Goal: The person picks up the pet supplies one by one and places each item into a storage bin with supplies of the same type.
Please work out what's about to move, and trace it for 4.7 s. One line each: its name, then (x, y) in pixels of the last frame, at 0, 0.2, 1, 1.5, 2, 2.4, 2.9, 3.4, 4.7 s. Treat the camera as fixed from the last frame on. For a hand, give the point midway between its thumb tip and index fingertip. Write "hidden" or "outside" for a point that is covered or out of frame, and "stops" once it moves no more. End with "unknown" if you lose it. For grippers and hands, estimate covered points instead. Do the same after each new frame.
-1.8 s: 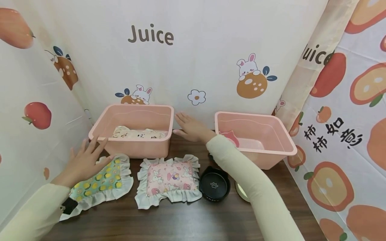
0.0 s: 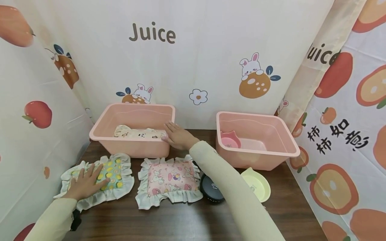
green lemon-print ruffled pillow: (99, 179) (99, 179) (99, 179) (98, 181) (95, 185) (87, 184) (86, 168) (90, 140) (129, 112)
left hand: (103, 172) (104, 176) (104, 179) (104, 181) (101, 183) (92, 181) (92, 166) (95, 139) (134, 113)

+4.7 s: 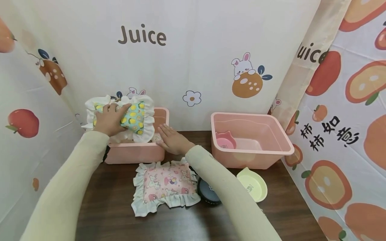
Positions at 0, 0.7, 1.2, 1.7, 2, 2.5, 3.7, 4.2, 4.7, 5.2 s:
green lemon-print ruffled pillow: (121, 117) (130, 127) (133, 131) (135, 134) stops
left hand: (126, 117) (137, 128) (139, 132) (140, 136) (142, 137) (142, 135) (137, 129) (134, 127) (134, 134) (136, 149)

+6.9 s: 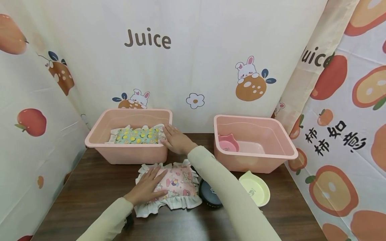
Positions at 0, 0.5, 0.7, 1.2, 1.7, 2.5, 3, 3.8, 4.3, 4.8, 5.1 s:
pink bunny-print ruffled pillow: (168, 185) (168, 185) (167, 185) (166, 189) (166, 191) (155, 197) (139, 193) (116, 177) (109, 154) (111, 130) (117, 121)
left hand: (166, 182) (168, 184) (167, 186) (166, 189) (167, 189) (156, 193) (139, 190) (116, 174) (108, 153) (110, 131) (117, 121)

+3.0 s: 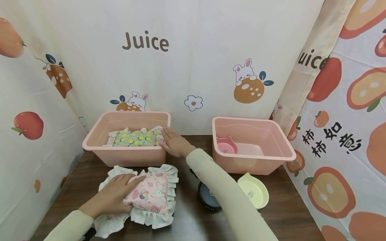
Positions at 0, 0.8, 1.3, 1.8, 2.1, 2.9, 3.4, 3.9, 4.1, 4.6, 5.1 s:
pink bunny-print ruffled pillow: (138, 196) (114, 180) (107, 156) (109, 133) (115, 124) (128, 123) (133, 128) (134, 133) stops
left hand: (138, 192) (114, 176) (106, 156) (108, 134) (115, 123) (129, 123) (133, 129) (135, 134) (137, 134) (140, 132) (141, 134)

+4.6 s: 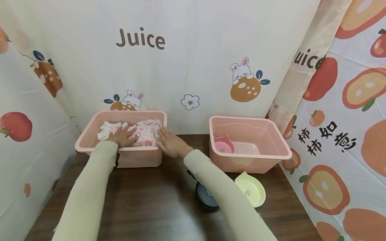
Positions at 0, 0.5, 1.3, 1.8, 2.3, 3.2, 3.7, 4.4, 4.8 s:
left hand: (135, 132) (136, 134) (136, 133) (137, 131) (151, 125) (200, 132) (217, 139) (220, 141) unknown

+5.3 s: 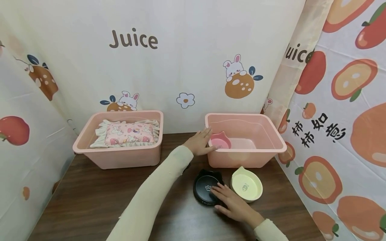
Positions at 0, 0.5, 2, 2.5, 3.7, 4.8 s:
black cat-ear pet bowl: (209, 188) (209, 188) (212, 191) (220, 197) (246, 161) (234, 127)
right hand: (213, 200) (209, 204) (211, 208) (222, 214) (249, 181) (233, 139)

